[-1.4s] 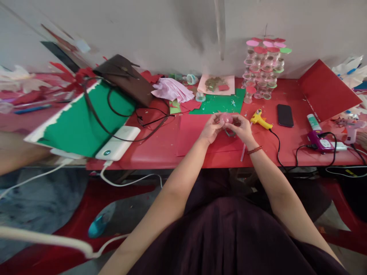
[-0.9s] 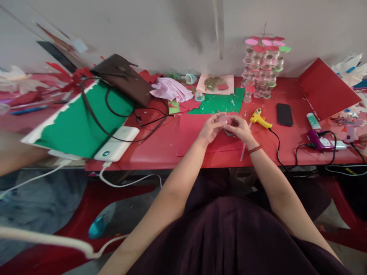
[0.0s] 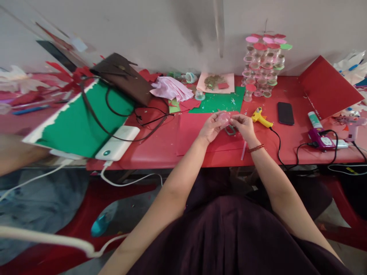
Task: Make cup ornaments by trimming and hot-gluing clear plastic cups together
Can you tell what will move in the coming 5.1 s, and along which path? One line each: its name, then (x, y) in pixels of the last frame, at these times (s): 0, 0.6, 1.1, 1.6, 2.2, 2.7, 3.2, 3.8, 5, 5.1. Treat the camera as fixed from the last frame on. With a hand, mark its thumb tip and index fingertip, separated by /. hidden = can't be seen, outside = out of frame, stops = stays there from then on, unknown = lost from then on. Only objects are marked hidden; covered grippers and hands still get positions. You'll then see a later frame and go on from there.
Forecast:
small clear plastic cup: (224, 118) (223, 119) (224, 120) (225, 121) (206, 115) (192, 122) (199, 124) stops
grey-handled scissors: (231, 129) (231, 129) (231, 129) (231, 129) (231, 129) (227, 120) (226, 115) (238, 108) (227, 115) (227, 115)
left hand: (226, 122)/(223, 112) (224, 120)/(223, 112) (224, 121)/(223, 113) (223, 119)/(221, 115) (205, 110)/(205, 108) (193, 116)/(192, 114) (201, 121)/(202, 118) (201, 112)/(203, 113) (213, 113)/(211, 109) (213, 113)/(212, 110)
right hand: (228, 120)/(229, 120) (231, 118)/(232, 121) (230, 117)/(231, 121) (231, 117)/(232, 121) (230, 119)/(232, 120) (230, 126)/(231, 121) (227, 119)/(230, 115) (245, 109)/(233, 113) (229, 126)/(230, 113) (229, 126)/(230, 113)

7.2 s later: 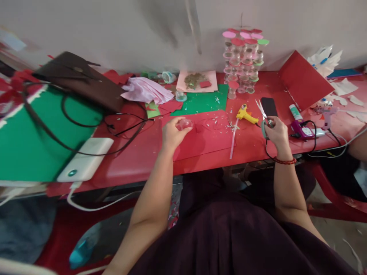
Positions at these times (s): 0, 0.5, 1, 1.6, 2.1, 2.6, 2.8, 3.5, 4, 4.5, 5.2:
small clear plastic cup: (184, 125) (168, 128) (147, 133) (181, 128) (203, 142) (205, 142) (205, 142) (221, 140) (210, 142) (183, 154) (187, 160)
grey-handled scissors: (265, 118) (234, 119) (200, 102) (204, 100) stops
red paper sheets: (202, 134) (202, 134) (202, 134) (202, 134) (199, 134) (197, 134) (196, 133) (182, 132) (131, 159) hidden hidden
right hand: (262, 125)/(264, 120) (235, 126)/(233, 120) (204, 105)/(199, 101) (184, 128)/(185, 119) (199, 145)/(201, 135) (200, 145)/(202, 134) (200, 145)/(202, 135) (220, 142)/(224, 131) (214, 143)/(216, 132) (192, 153)/(194, 141) (190, 160)/(193, 149)

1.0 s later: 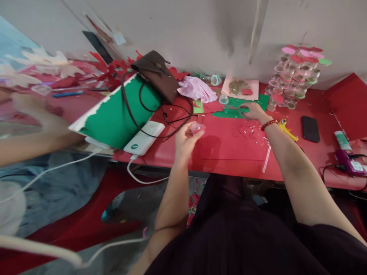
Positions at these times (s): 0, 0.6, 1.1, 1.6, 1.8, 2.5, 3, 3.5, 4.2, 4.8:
small clear plastic cup: (196, 129) (226, 131) (241, 149) (242, 148) (242, 148) (266, 152) (261, 153) (240, 157) (235, 162) (257, 164)
red paper sheets: (229, 139) (229, 139) (228, 138) (228, 137) (228, 137) (217, 132) (173, 147) hidden hidden hidden
left hand: (204, 131)/(197, 123) (232, 135)/(228, 126) (204, 136)/(197, 128) unknown
right hand: (243, 113)/(239, 108) (228, 132)/(228, 123) (237, 150)/(238, 141) (237, 151)/(239, 140) (237, 151)/(239, 141) (264, 154)/(269, 144) (261, 155)/(264, 145) (240, 160)/(242, 147) (234, 165)/(235, 154) (254, 166)/(256, 156)

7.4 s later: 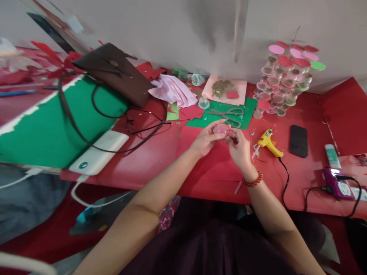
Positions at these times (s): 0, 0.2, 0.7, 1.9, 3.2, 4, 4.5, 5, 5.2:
yellow hot glue gun: (268, 143) (268, 143) (268, 143) (267, 142) (249, 146) stops
left hand: (225, 135)/(225, 121) (227, 135)/(228, 126) (232, 139)/(232, 128) (224, 129)/(224, 127) (224, 132)/(226, 119) (224, 134)/(224, 122) stops
right hand: (229, 138)/(226, 130) (225, 142)/(223, 127) (225, 141)/(225, 128) (270, 149)/(274, 140) (239, 148)/(242, 155) (238, 145)/(242, 156) (236, 145)/(241, 154) stops

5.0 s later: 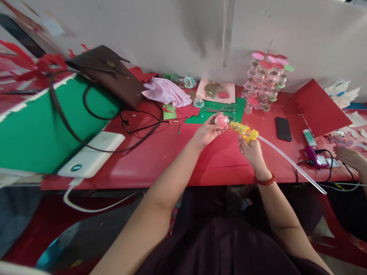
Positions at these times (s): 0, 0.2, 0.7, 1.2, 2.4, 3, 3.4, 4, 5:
small clear plastic cup: (221, 121) (222, 121) (222, 121) (221, 121) (219, 121) (210, 123) (202, 122) (206, 120) (218, 136)
yellow hot glue gun: (244, 131) (246, 131) (245, 128) (246, 132) (255, 127) hidden hidden hidden (259, 131)
clear plastic cup with white rim: (198, 102) (198, 102) (198, 102) (198, 102) (198, 102) (198, 102) (199, 101) (209, 90) (237, 116)
left hand: (222, 125)/(221, 114) (222, 124)/(221, 114) (222, 124)/(221, 114) (223, 124)/(221, 114) (221, 125)/(219, 115) (221, 128)/(213, 121) (211, 123)/(203, 120) (215, 122)/(209, 119) (199, 115)/(195, 109)
right hand: (236, 134)/(239, 143) (237, 133)/(239, 140) (236, 131)/(239, 140) (236, 134)/(238, 138) (255, 133)/(259, 129) (210, 104)/(207, 98) (203, 102)/(198, 97) (212, 97)/(210, 79) (231, 114)/(235, 109)

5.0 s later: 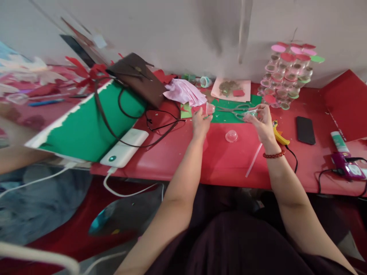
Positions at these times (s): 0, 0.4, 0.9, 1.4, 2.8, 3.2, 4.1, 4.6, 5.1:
small clear plastic cup: (231, 136) (232, 135) (232, 125) (230, 124) (230, 128) (230, 128) (229, 122) (232, 124) (233, 125)
clear plastic cup with white rim: (251, 116) (250, 117) (247, 121) (244, 122) (238, 124) (238, 125) (227, 112) (230, 114) (232, 117)
small clear plastic cup: (210, 109) (235, 104) stops
left hand: (214, 114)/(209, 108) (235, 145)/(234, 134) (231, 130)/(236, 118) (237, 128)/(236, 118) (238, 131)/(239, 121) (239, 132)/(239, 123) (236, 127)/(234, 116) stops
right hand: (245, 114)/(250, 108) (249, 116)/(252, 121) (245, 117)/(242, 110) (239, 124)/(242, 109) (234, 131)/(234, 111) (235, 131)/(233, 112) (242, 118)/(241, 122) (237, 119)/(242, 127) (240, 120)/(242, 126)

